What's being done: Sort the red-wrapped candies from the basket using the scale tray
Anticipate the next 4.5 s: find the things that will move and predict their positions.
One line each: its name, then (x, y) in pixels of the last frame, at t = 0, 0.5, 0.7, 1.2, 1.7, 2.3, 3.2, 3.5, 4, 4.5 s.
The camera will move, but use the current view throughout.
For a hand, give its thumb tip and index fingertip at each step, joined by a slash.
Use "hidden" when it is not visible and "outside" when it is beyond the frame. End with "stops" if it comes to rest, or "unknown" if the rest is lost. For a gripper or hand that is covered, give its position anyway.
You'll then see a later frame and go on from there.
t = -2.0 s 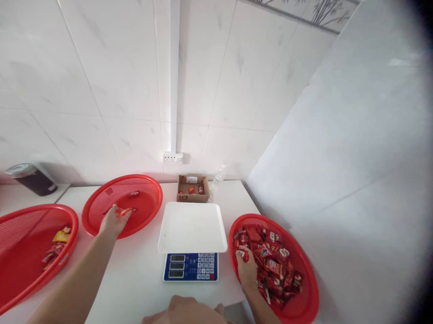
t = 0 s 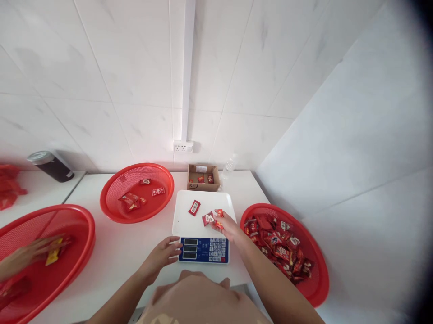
small orange-red candy: (219, 226) (220, 219) (219, 220) (212, 218) stops
red and white candy: hidden hidden hidden hidden hidden hidden (258, 215) (235, 212) (220, 217) (203, 207)
bunch of small orange-red candies: hidden hidden hidden hidden hidden hidden (245, 224) (219, 224) hidden hidden
left hand: (181, 240)/(181, 239) (193, 244)/(192, 242) (194, 244)/(192, 242) (199, 243)/(196, 241) (196, 243)/(193, 242) (199, 239)/(196, 239) (197, 246)/(195, 244) (195, 248)/(193, 245) (195, 247)/(193, 244) (190, 249)/(190, 246)
right hand: (213, 215)/(215, 210) (218, 217)/(219, 207) (220, 218)/(221, 208) (224, 219)/(226, 208) unknown

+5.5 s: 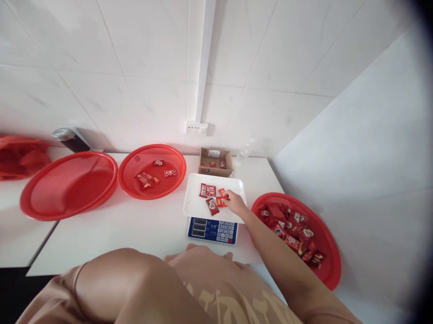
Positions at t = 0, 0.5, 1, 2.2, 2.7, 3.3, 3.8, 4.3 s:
bunch of small orange-red candies: (225, 197) (227, 200) (229, 204) (216, 229) (200, 228) (201, 227) (196, 235) (201, 240)
dark red candy with white lettering: hidden hidden hidden hidden hidden (260, 212) (230, 200) (230, 200)
right hand: (223, 200)/(222, 198) (214, 201)/(213, 200) (227, 200)/(228, 201) (217, 236)/(210, 220) (258, 220)/(258, 215) (265, 208)/(260, 206) (225, 211)/(221, 207) (238, 224)/(234, 224)

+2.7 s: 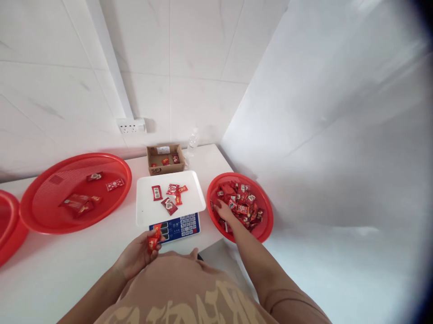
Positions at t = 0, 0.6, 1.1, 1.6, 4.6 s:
small red plastic basket: (76, 193) (76, 193) (76, 193) (76, 193) (48, 201)
bunch of small orange-red candies: (155, 238) (155, 237) (150, 248) (155, 252) hidden
dark red candy with white lettering: hidden (215, 197) (186, 195) stops
left hand: (158, 232)/(159, 235) (158, 231)/(160, 234) (155, 240)/(153, 249) (161, 234)/(164, 243) (35, 232)/(30, 242)
right hand: (214, 204)/(214, 199) (216, 192)/(213, 191) (178, 210)/(175, 207) (192, 218)/(190, 219) (211, 214)/(212, 213)

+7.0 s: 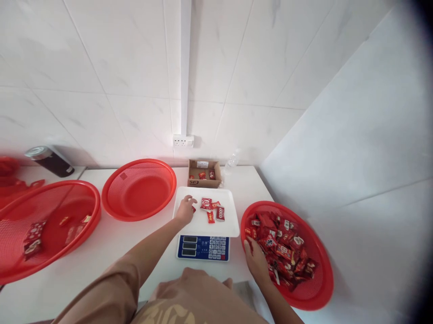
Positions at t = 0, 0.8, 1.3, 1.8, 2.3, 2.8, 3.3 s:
dark red candy with round white emblem: (194, 209) (166, 204) (147, 200) stops
red and white candy: (206, 203) (206, 203) (205, 202) (192, 197) (177, 191) (136, 183) (136, 183)
left hand: (189, 208)/(197, 203) (154, 184)/(144, 169) (219, 228)/(221, 204) (219, 213)/(219, 206) (182, 187)/(182, 182) (187, 204)/(184, 191) (214, 211)/(213, 205)

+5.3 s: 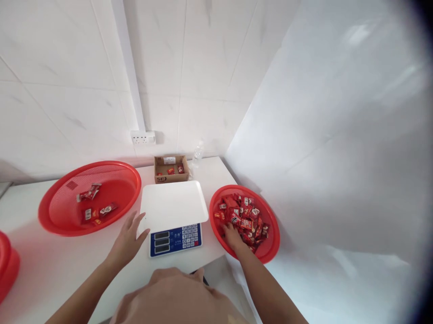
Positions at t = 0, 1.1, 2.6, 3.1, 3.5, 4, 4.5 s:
small dark red candy: hidden (174, 222) (157, 214) stops
red candy with white figure: hidden (186, 222) (180, 194) stops
large red candy packet with gold emblem: hidden hidden hidden hidden (233, 220) (185, 210) (166, 207)
left hand: (147, 229)/(145, 216) (177, 222)/(180, 216) (165, 237)/(164, 235) (166, 239)/(165, 237) (166, 240)/(166, 237) (162, 243)/(162, 238) (161, 221)/(164, 208)
right hand: (224, 238)/(221, 226) (181, 218)/(180, 217) (238, 227)/(244, 218) (227, 217)/(234, 218) (231, 219)/(233, 219) (196, 211)/(191, 210) (227, 219)/(226, 212)

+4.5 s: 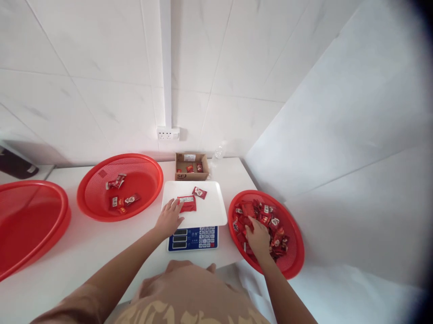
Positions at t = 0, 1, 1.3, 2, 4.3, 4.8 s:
small dark red candy: (177, 211) (175, 214) (183, 201) stops
pair of dark red candies: hidden hidden hidden (252, 226) (204, 214) (204, 214)
left hand: (181, 217)/(184, 204) (172, 215)/(176, 213) (182, 205)/(187, 200) (181, 226)/(182, 222) (182, 245)/(180, 244) (182, 247)/(180, 247)
right hand: (248, 224)/(246, 217) (193, 208)/(194, 194) (201, 206)/(200, 194) (250, 225)/(249, 220) unknown

